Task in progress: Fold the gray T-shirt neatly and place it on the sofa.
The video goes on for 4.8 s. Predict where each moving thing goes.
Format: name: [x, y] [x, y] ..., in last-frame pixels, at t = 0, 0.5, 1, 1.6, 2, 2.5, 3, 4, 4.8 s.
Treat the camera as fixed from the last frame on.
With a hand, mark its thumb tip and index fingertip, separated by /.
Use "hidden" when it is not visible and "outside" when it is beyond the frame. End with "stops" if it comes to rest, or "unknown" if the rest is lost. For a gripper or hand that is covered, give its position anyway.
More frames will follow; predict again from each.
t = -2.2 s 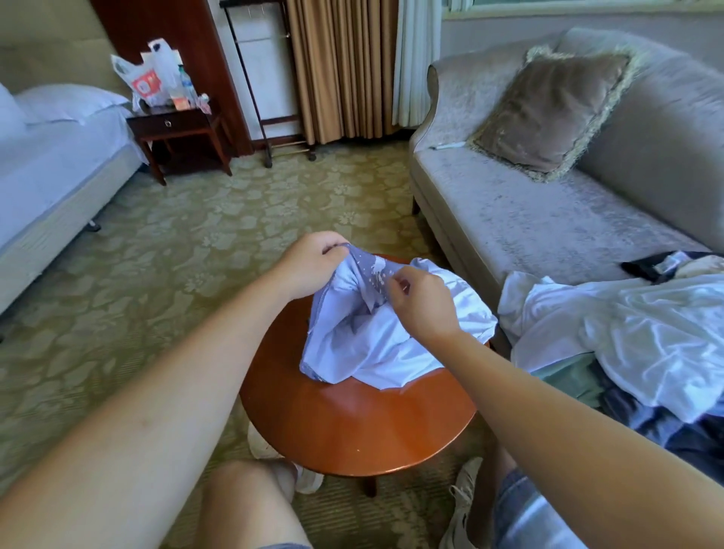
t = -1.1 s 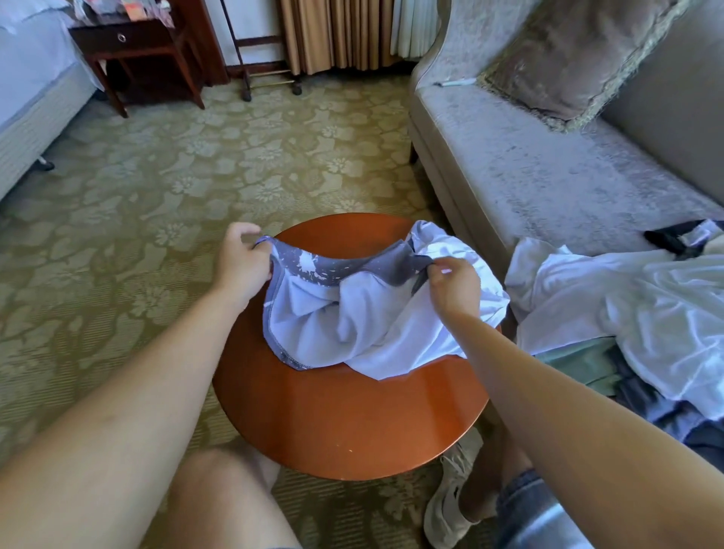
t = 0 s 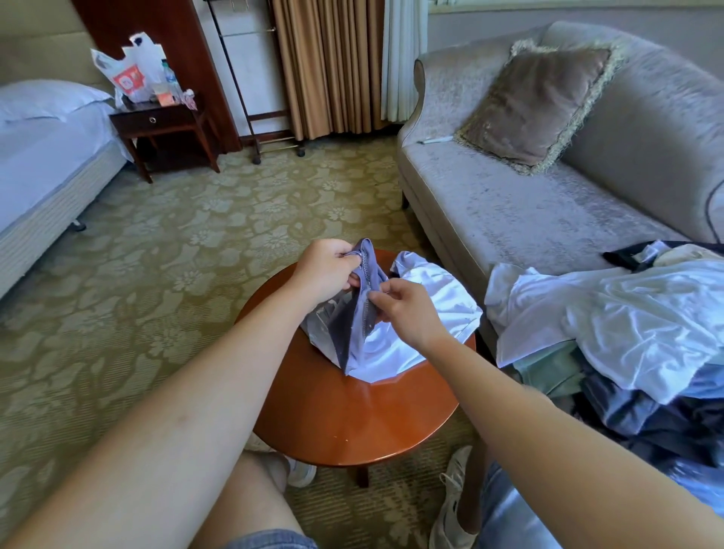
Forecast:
gray gradient printed T-shirt: [382, 323] [383, 322] [357, 275] [343, 321] [296, 84] [363, 338] [366, 361] [361, 356] [356, 366]
left hand: [351, 256]/[360, 260] [267, 254]/[270, 248] [34, 83]/[46, 56] [145, 138]/[148, 117] outside [165, 367]/[192, 370] [299, 347]/[280, 340] [336, 397]/[309, 368] [300, 358]/[278, 336]
right hand: [372, 295]/[374, 306] [503, 271]/[492, 273] [569, 34]/[547, 22] [450, 78]/[435, 68] outside [545, 278]/[531, 276] [437, 314]/[440, 304] [386, 388]/[401, 350] [341, 342]/[350, 313]

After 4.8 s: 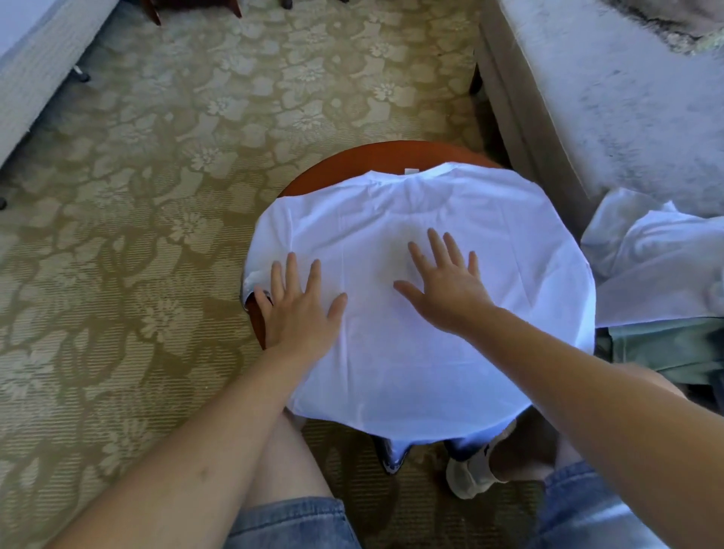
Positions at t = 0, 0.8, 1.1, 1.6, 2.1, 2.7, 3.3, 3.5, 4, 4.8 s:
gray gradient printed T-shirt: [413, 311] [426, 303] [426, 302] [401, 304] [408, 304] [405, 302] [400, 303] [402, 302] [398, 305] [392, 292]
left hand: [340, 291]/[313, 257] [307, 271]/[243, 244] [270, 270]/[242, 241] [213, 274]/[174, 239] [321, 227]/[271, 195] [310, 263]/[293, 267] [308, 284]/[307, 291] [301, 269]/[289, 246] [317, 270]/[291, 239] [491, 271]/[470, 234]
right hand: [397, 279]/[411, 238] [426, 290]/[438, 249] [420, 286]/[437, 247] [367, 281]/[384, 243] [393, 277]/[413, 235] [387, 280]/[406, 246] [387, 280]/[406, 245] [387, 280]/[407, 245] [365, 278]/[387, 243] [573, 247]/[608, 234]

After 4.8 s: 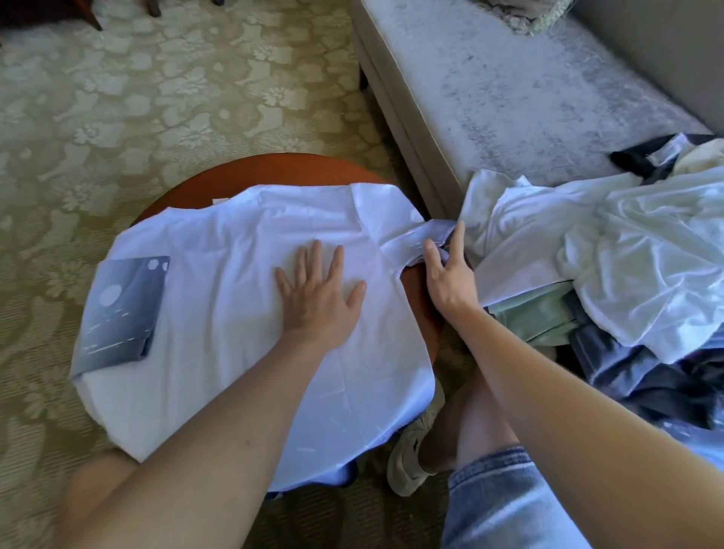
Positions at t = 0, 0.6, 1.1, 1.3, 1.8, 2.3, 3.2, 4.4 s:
gray gradient printed T-shirt: [260, 323] [259, 325] [260, 322] [256, 323] [256, 323] [254, 324] [264, 337] [271, 325]
left hand: [358, 280]/[334, 244] [356, 278]/[333, 246] [355, 277]/[332, 247] [354, 279]/[332, 248] [355, 277]/[332, 247] [355, 277]/[332, 245] [198, 315]/[161, 289] [155, 349]/[80, 326]
right hand: [428, 241]/[461, 221] [443, 253]/[452, 252] [466, 252]/[473, 234] [473, 281]/[462, 270] [449, 248]/[450, 241] [443, 260]/[468, 246] [319, 319]/[319, 283] [396, 278]/[439, 244]

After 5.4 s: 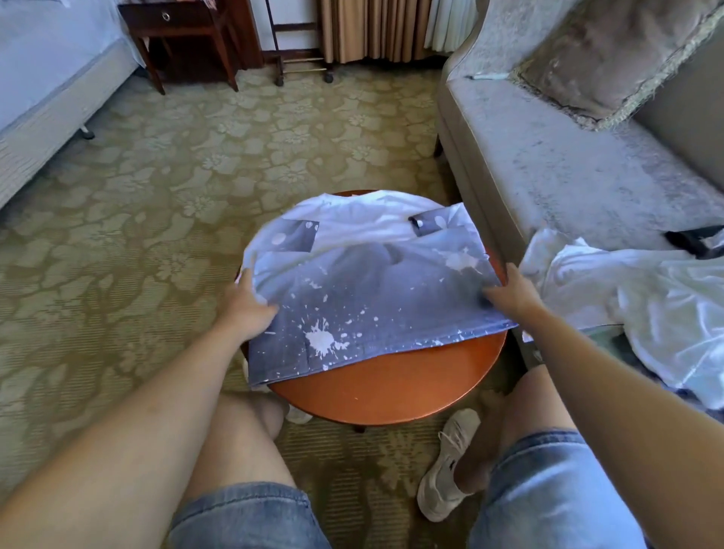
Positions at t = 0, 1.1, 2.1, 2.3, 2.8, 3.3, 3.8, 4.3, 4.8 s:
gray gradient printed T-shirt: [373, 289] [385, 307] [379, 362] [384, 385] [395, 334] [374, 278] [372, 287] [373, 297] [371, 309]
left hand: [280, 304]/[256, 268] [276, 317]/[283, 279] [255, 361]/[273, 337] [240, 392]/[266, 377] [205, 279]/[203, 254] [237, 205]/[232, 195] [310, 271]/[281, 250] [288, 291]/[261, 272] [273, 298]/[251, 263]
right hand: [481, 290]/[497, 282] [528, 306]/[512, 267] [527, 328]/[505, 322] [550, 364]/[528, 365] [590, 269]/[573, 260] [495, 180]/[490, 178] [424, 262]/[439, 243] [428, 285]/[449, 264] [420, 301]/[438, 275]

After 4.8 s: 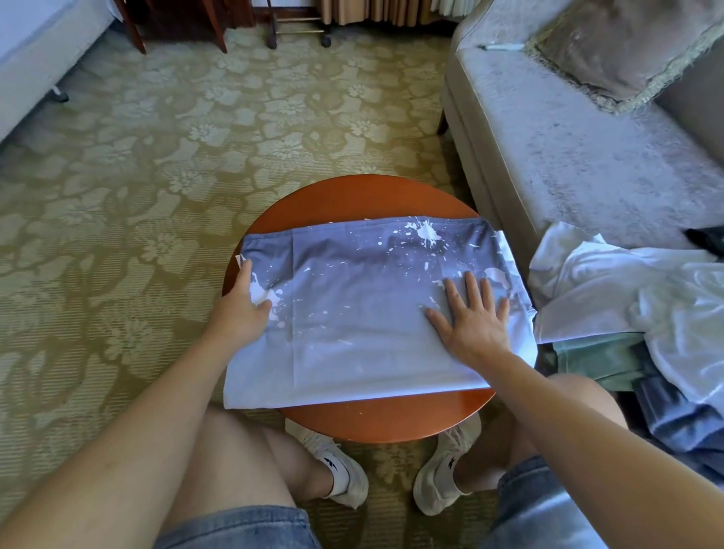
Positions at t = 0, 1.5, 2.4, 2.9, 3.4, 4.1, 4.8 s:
gray gradient printed T-shirt: [376, 311] [412, 306] [372, 288] [380, 290] [393, 296] outside outside
left hand: [268, 298]/[244, 258] [407, 300]/[398, 277] [312, 267]/[273, 233] [324, 303]/[296, 258] [330, 289]/[327, 255] outside outside
right hand: [430, 305]/[449, 275] [469, 304]/[478, 279] [448, 277]/[459, 275] [453, 274]/[471, 228] [485, 278]/[476, 236] outside outside

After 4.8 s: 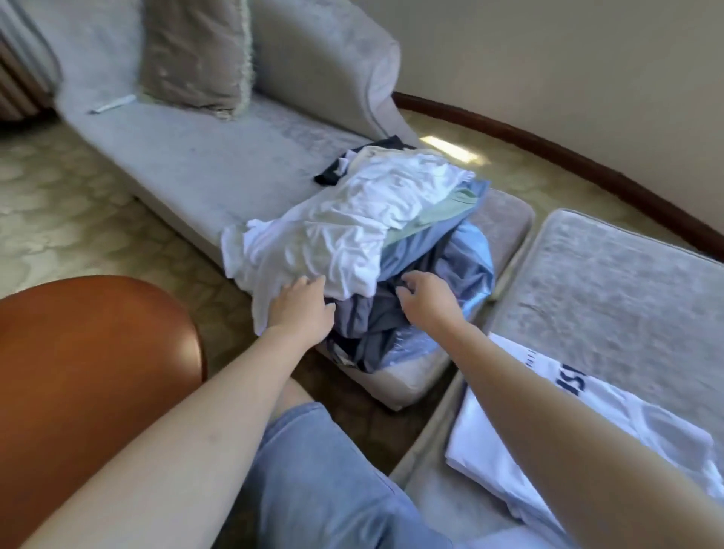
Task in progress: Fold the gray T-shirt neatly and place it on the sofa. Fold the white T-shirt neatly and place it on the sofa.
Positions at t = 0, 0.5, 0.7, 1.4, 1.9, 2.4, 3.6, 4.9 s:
plain white T-shirt: [362, 215] [370, 218] [372, 213] [149, 191] outside [117, 444] [132, 373] [47, 402]
left hand: [333, 296]/[322, 271] [314, 271]/[299, 240] [343, 266]/[324, 240] outside outside outside outside outside
right hand: [403, 289]/[403, 292] [367, 235]/[363, 225] [366, 226]/[357, 218] outside outside [46, 432]/[80, 390] outside [34, 257]/[28, 276]

